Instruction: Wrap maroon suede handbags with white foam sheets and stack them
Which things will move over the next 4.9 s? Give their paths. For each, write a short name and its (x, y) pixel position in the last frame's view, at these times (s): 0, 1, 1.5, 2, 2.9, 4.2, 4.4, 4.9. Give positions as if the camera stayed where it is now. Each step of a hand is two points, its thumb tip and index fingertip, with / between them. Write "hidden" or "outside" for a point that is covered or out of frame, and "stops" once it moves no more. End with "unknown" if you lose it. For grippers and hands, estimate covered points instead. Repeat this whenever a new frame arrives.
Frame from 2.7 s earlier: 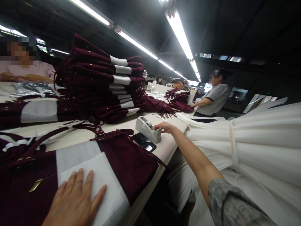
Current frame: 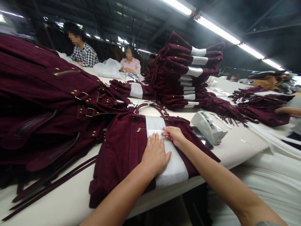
piece of clear tape: hidden hidden hidden hidden hidden (181, 130) (158, 131) (153, 131)
right hand: (162, 128)/(163, 128) (163, 136)/(167, 131) (168, 138)/(163, 128) (180, 120)/(177, 112) (222, 124)/(224, 126) (183, 128)/(183, 129) (158, 130)/(160, 131) (153, 131)/(156, 131)

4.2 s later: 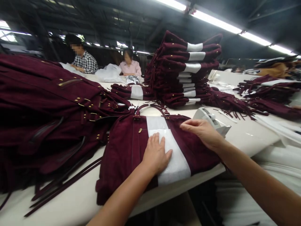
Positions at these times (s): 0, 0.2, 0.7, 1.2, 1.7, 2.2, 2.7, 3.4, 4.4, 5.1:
maroon suede handbag: (153, 153) (153, 153) (153, 153) (153, 153) (153, 153) (153, 153) (153, 153) (153, 153) (157, 153) (147, 155)
piece of clear tape: (180, 127) (158, 130) (155, 130) (154, 131) (154, 131) (154, 132) (154, 133) (156, 132) hidden hidden
left hand: (171, 149)/(164, 137) (171, 149)/(164, 137) (171, 149)/(164, 136) (171, 149)/(164, 136) (171, 149)/(164, 136) (171, 149)/(164, 136) (170, 150)/(166, 141) (167, 151)/(167, 146) (127, 202)/(130, 190) (106, 182)/(99, 166)
right hand: (182, 126)/(182, 126) (158, 129)/(160, 130) (154, 130)/(157, 130) (155, 129)/(156, 129) (156, 132)/(155, 128) (153, 133)/(157, 128) (153, 134)/(159, 131) (159, 139)/(161, 131) (159, 131)/(160, 126) (181, 131)/(180, 125)

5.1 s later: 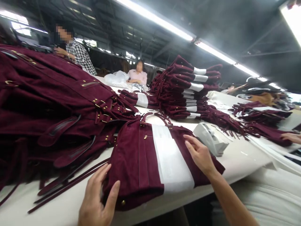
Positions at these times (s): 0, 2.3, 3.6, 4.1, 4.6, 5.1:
maroon suede handbag: (159, 160) (182, 168) (146, 189) (142, 192) (141, 185) (143, 183)
white foam sheet: (170, 158) (184, 166) (154, 185) (150, 186) (148, 185) (148, 181)
left hand: (115, 184)/(109, 167) (91, 187)/(77, 189) unknown
right hand: (186, 142)/(184, 136) (194, 178)/(192, 154) (163, 174)/(155, 161) (147, 134)/(148, 138) (147, 131)/(147, 134) (147, 134)/(148, 137)

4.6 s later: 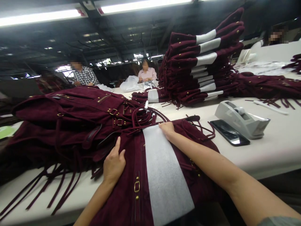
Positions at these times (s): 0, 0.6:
left hand: (123, 150)/(119, 138) (140, 133)/(143, 126)

